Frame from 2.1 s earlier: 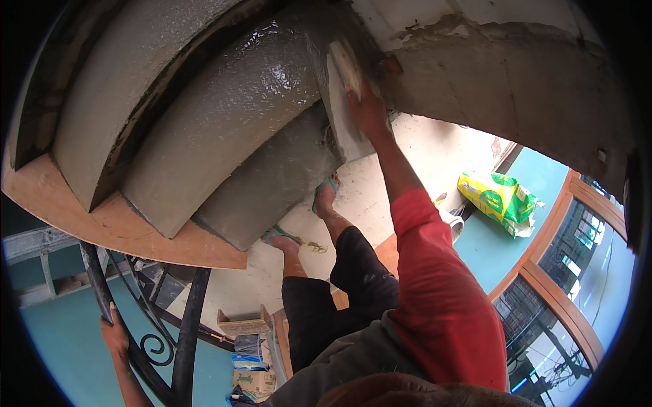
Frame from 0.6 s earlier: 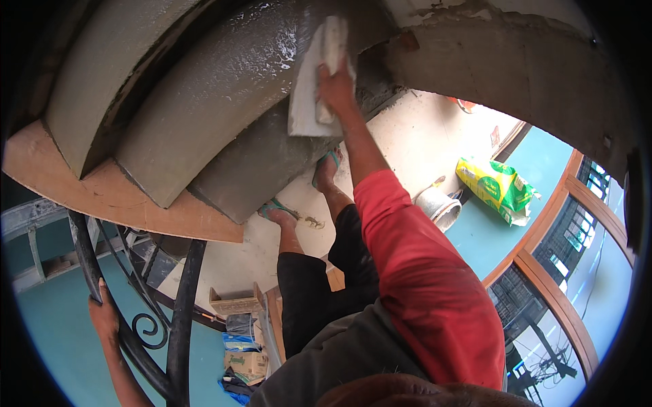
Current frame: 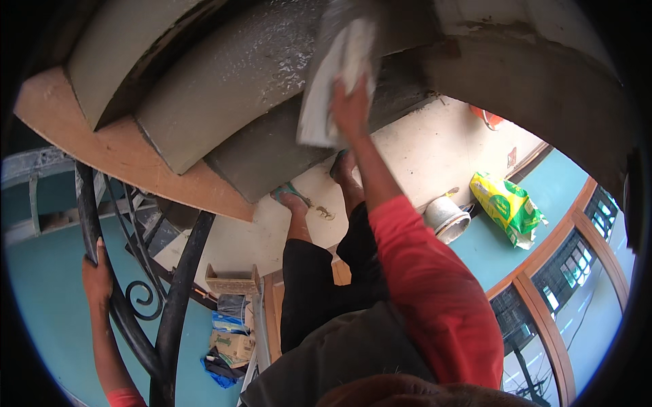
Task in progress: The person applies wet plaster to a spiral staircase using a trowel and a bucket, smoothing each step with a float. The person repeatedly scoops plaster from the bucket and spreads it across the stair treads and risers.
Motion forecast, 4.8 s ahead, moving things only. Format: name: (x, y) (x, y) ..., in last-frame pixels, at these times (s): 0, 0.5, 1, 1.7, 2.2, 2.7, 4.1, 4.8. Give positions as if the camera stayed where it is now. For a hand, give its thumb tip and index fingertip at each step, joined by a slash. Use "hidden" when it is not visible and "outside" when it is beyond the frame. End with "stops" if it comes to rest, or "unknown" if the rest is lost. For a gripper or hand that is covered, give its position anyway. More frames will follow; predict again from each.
plastering trowel with wooden handle: (341, 76) (287, 84) (228, 135) (206, 148) (271, 109) (387, 70) (220, 144) (360, 160)
left hand: (101, 240)/(99, 260) (101, 238)/(98, 257) (100, 238)/(98, 261) (101, 234)/(96, 258) (101, 239)/(99, 258) (100, 238)/(96, 256) (101, 240)/(99, 262) (98, 225)/(98, 252)
right hand: (333, 83)/(357, 71) (279, 81)/(303, 62) (215, 144)/(230, 114) (192, 157)/(198, 128) (260, 114)/(275, 85) (389, 57)/(407, 52) (205, 164)/(207, 135) (362, 184)/(372, 158)

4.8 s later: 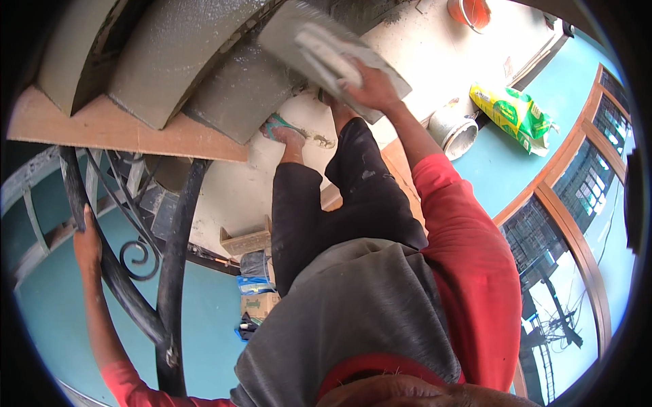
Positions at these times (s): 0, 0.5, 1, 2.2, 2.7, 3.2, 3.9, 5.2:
plastering trowel with wooden handle: (334, 61) (409, 91) (380, 74) (369, 8) (377, 8) (365, 14) (364, 9) (352, 15)
left hand: (89, 206)/(97, 237) (86, 191)/(77, 211) (86, 186)/(74, 204) (166, 292)/(151, 297) (140, 278)/(132, 281) (140, 274)/(137, 271) stops
right hand: (343, 84)/(347, 57) (412, 110)/(428, 88) (375, 86)/(391, 71) (374, 8)/(384, 1) outside (362, 9)/(373, 2) (359, 3)/outside (348, 15)/(359, 4)

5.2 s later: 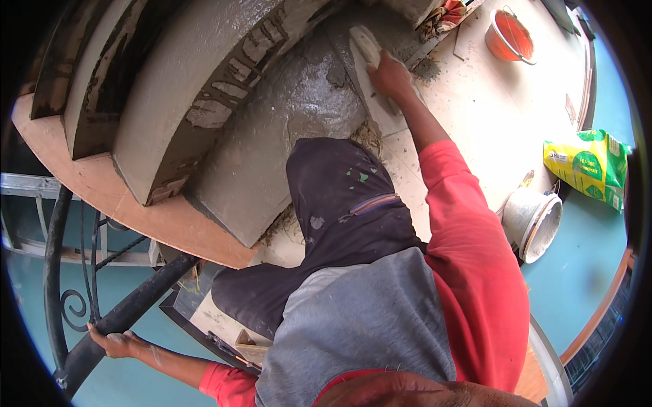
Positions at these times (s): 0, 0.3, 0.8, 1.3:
plastering trowel with wooden handle: (374, 71) (374, 75) (363, 80) (369, 83)

